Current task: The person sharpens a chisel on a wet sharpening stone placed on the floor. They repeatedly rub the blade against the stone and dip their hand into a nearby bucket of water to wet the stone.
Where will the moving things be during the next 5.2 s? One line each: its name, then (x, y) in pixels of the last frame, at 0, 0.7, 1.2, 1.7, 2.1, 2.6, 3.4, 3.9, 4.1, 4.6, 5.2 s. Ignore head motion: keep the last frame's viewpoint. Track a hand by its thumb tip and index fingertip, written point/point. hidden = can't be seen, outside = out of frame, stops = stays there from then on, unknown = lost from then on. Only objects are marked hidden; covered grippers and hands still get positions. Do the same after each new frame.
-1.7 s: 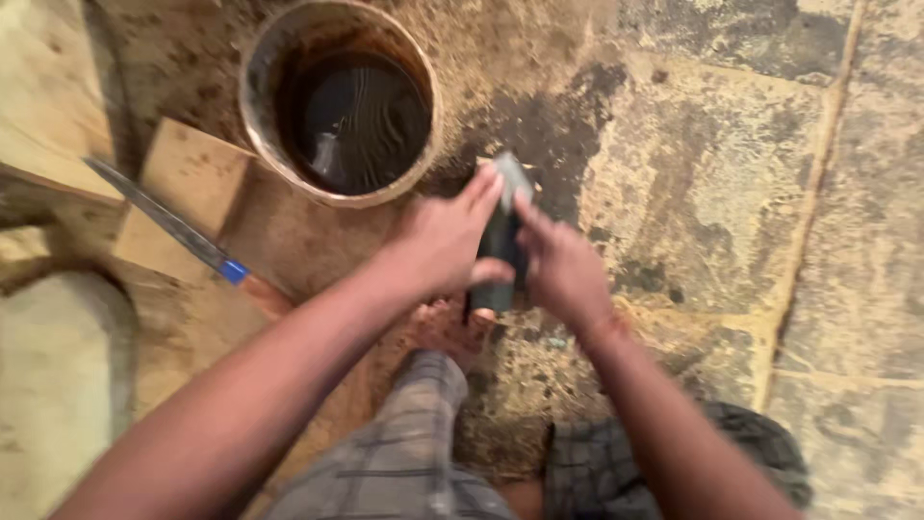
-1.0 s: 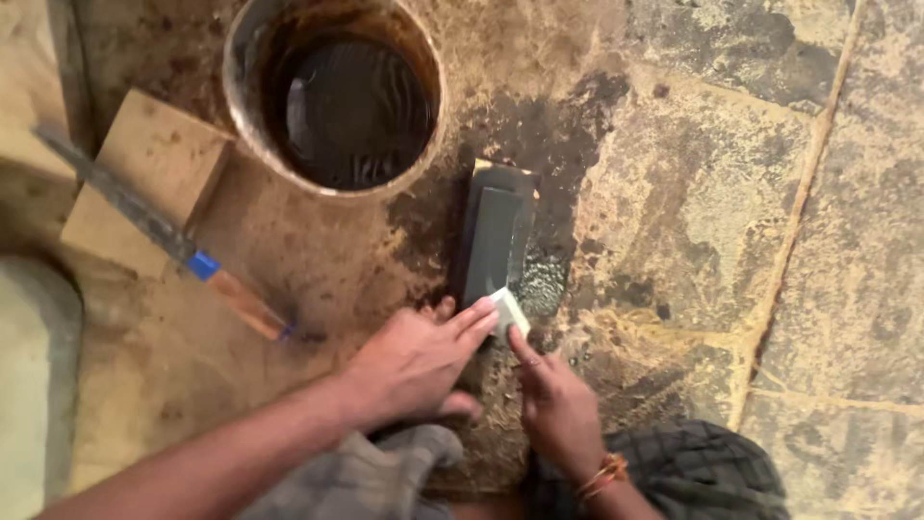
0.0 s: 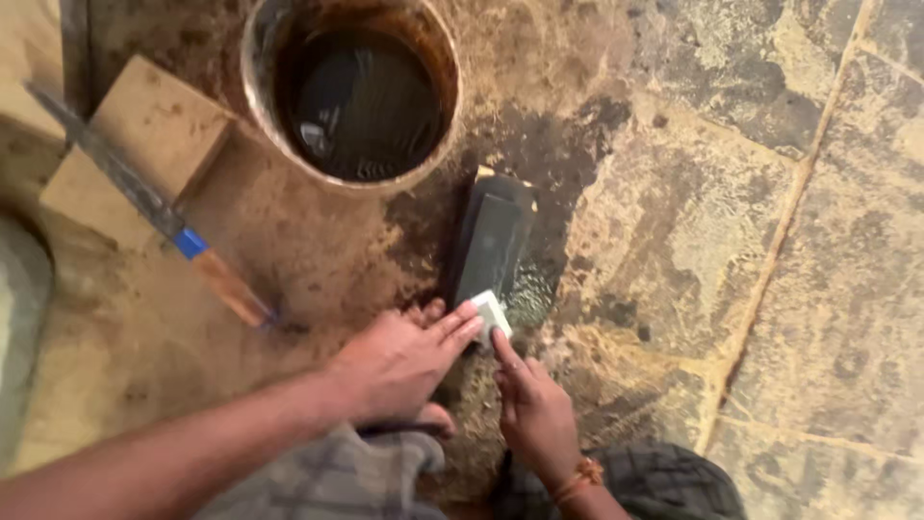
wide chisel with dark green handle: (505, 355) (519, 239) (521, 248) (525, 274) (583, 295) (558, 349) (537, 378) (530, 386) (536, 385) (544, 379) (526, 388)
left hand: (460, 408)/(488, 289) (487, 322)/(476, 201) (481, 325)/(479, 207) (474, 350)/(476, 239) (481, 143)/(479, 124) (498, 131)/(470, 91) (534, 314)/(518, 237) (529, 261)/(508, 281) (522, 245)/(515, 277) (506, 262)/(512, 272) (516, 285)/(506, 282)
right hand: (506, 354)/(495, 321) (520, 269)/(514, 226) (519, 273)/(511, 236) (522, 305)/(511, 259) (614, 279)/(572, 257) (599, 346)/(545, 297) (559, 402)/(514, 335) (553, 416)/(501, 349) (558, 415)/(506, 337) (562, 407)/(524, 349) (535, 413)/(492, 345)

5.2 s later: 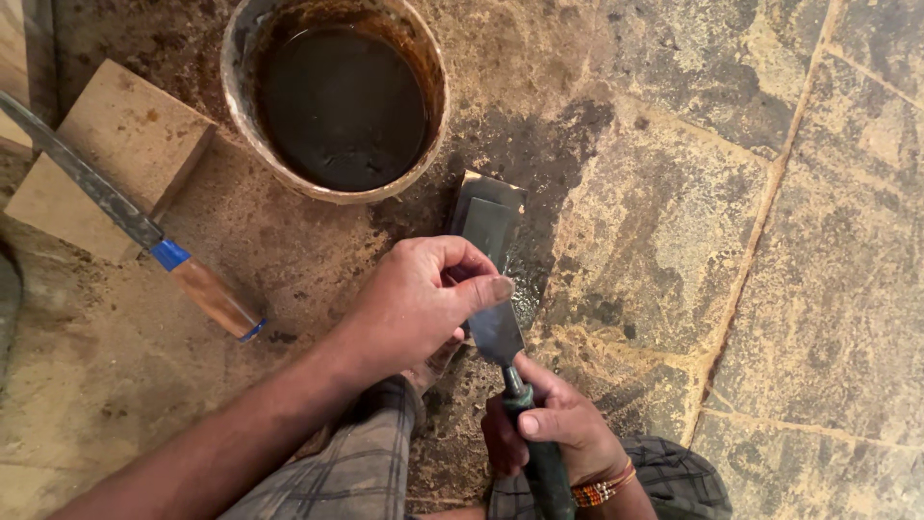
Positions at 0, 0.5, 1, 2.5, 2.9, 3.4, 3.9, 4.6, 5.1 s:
wide chisel with dark green handle: (515, 390) (494, 380) (522, 314) (510, 310) (500, 353) (499, 351) (502, 352) (521, 250) (576, 320)
left hand: (504, 288)/(493, 285) (481, 267)/(465, 275) (486, 306)/(482, 273) (458, 377)/(465, 256) (443, 399)/(469, 285) (450, 393)/(479, 280) (444, 420)/(481, 297) (479, 326)/(481, 211) (391, 126)/(375, 100)
right hand: (526, 414)/(481, 347) (507, 421)/(497, 343) (520, 343)/(519, 298) (508, 327)/(499, 293) (504, 352)/(488, 323) (504, 353)/(484, 327) (500, 358)/(490, 325) (518, 286)/(515, 245) (608, 330)/(573, 297)

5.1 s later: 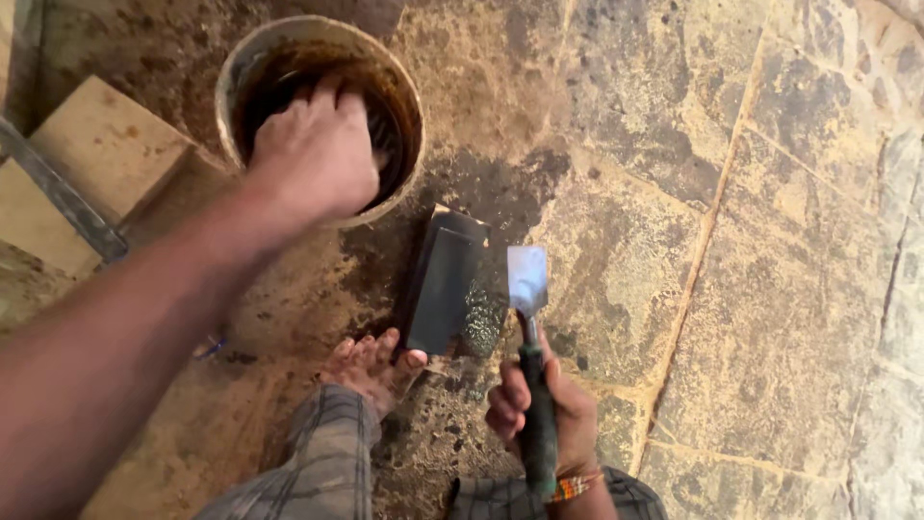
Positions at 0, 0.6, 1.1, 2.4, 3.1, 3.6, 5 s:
wide chisel with dark green handle: (531, 351) (495, 375) (476, 407) (488, 371) (478, 353) (483, 347) (470, 411)
dark grey rectangular sharpening stone: (443, 292) (443, 292) (443, 292) (443, 292) (439, 289) (437, 270) (437, 270)
left hand: (367, 162)/(353, 138) (487, 432)/(494, 331) (472, 333)/(461, 283) (424, 261)/(425, 265) (420, 293)/(421, 233) (444, 315)/(462, 268) (470, 347)/(474, 339)
right hand: (560, 361)/(529, 329) (530, 359)/(495, 389) (502, 414)/(448, 370) (485, 436)/(502, 367) (474, 406)/(488, 352) (487, 402)/(497, 352) (500, 463)/(443, 422)

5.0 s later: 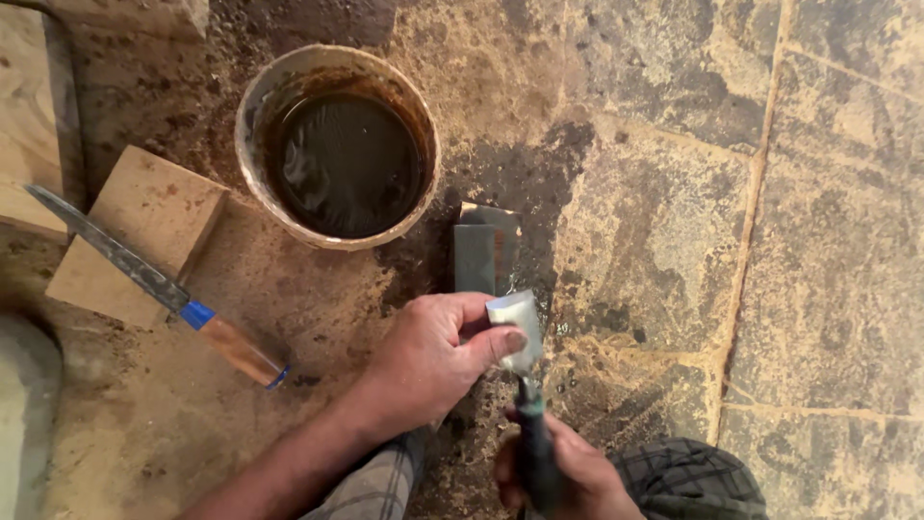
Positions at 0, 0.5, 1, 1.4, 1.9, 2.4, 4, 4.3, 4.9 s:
wide chisel with dark green handle: (528, 400) (490, 381) (477, 394) (483, 379) (553, 356) (542, 337) (495, 294) (515, 372) (523, 387)
dark grey rectangular sharpening stone: (475, 272) (475, 272) (475, 272) (475, 272) (469, 287) (485, 287) (483, 275) stops
left hand: (518, 338)/(520, 328) (482, 297)/(490, 332) (523, 324)/(488, 340) (513, 318)/(488, 331) (468, 271)/(455, 267) (472, 289)/(464, 255) (490, 303)/(511, 248) (469, 387)/(506, 335) (489, 441)/(507, 335)
right hand: (567, 448)/(504, 413) (479, 421)/(464, 396) (468, 432)/(456, 424) (473, 416)/(467, 401) (535, 410)/(543, 391) (545, 388)/(566, 350) (512, 290)/(514, 259) (533, 354)/(533, 323) (547, 379)/(542, 354)

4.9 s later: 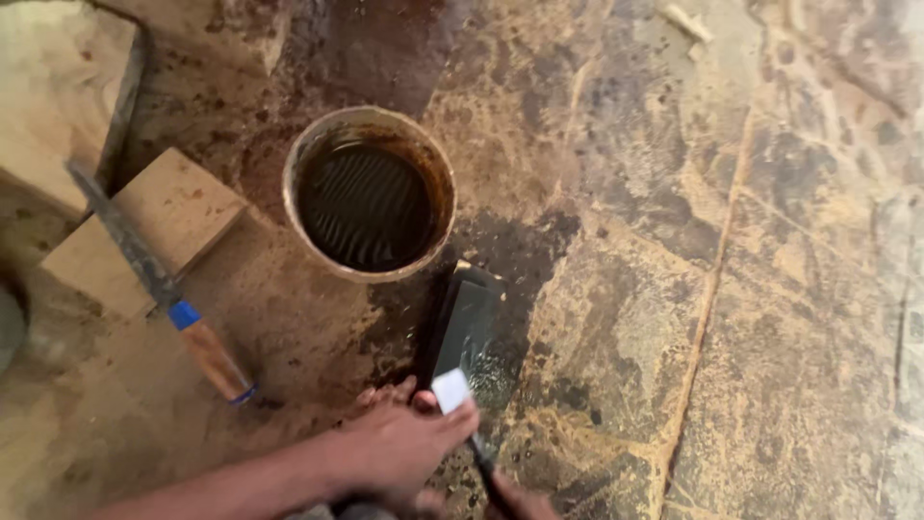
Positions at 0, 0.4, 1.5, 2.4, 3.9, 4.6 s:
wide chisel with dark green handle: (479, 455) (478, 463) (481, 429) (472, 461) (498, 406) (503, 418)
dark grey rectangular sharpening stone: (463, 337) (463, 337) (463, 337) (463, 337) (480, 358) (477, 353)
left hand: (438, 505)/(474, 399) (440, 511)/(471, 407) (441, 489)/(469, 377) outside/(459, 401) (438, 404)/(423, 352) (446, 379)/(443, 311)
right hand: (503, 450)/(502, 425) (501, 459)/(501, 426) (490, 479)/(493, 449) (483, 503)/(487, 458) (506, 454)/(513, 423) (513, 467)/(520, 437)

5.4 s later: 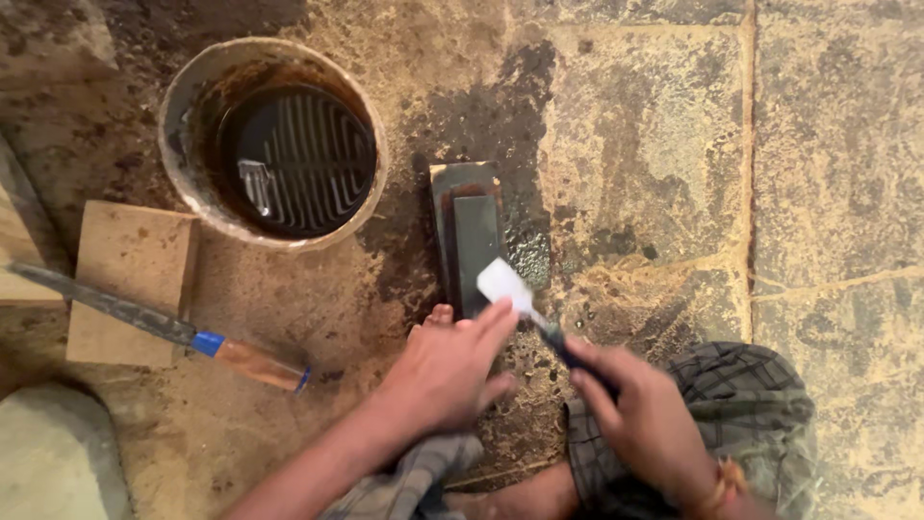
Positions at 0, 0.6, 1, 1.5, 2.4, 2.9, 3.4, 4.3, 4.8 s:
wide chisel with dark green handle: (546, 329) (546, 369) (539, 327) (536, 319) (539, 264) (532, 260) (534, 258) (536, 253) (533, 247)
left hand: (503, 395)/(500, 318) (513, 441)/(508, 327) (513, 399)/(500, 292) (515, 382)/(504, 289) (520, 336)/(502, 223) (523, 336)/(500, 223) (525, 335)/(501, 220) (524, 332)/(499, 220) (521, 322)/(496, 204)
right hand: (576, 379)/(570, 341) (565, 400)/(558, 356) (564, 375)/(555, 333) (561, 365)/(553, 328) (572, 311)/(560, 282) (569, 312)/(561, 283) (566, 299)/(554, 274) (569, 298)/(563, 267) (571, 293)/(562, 262)

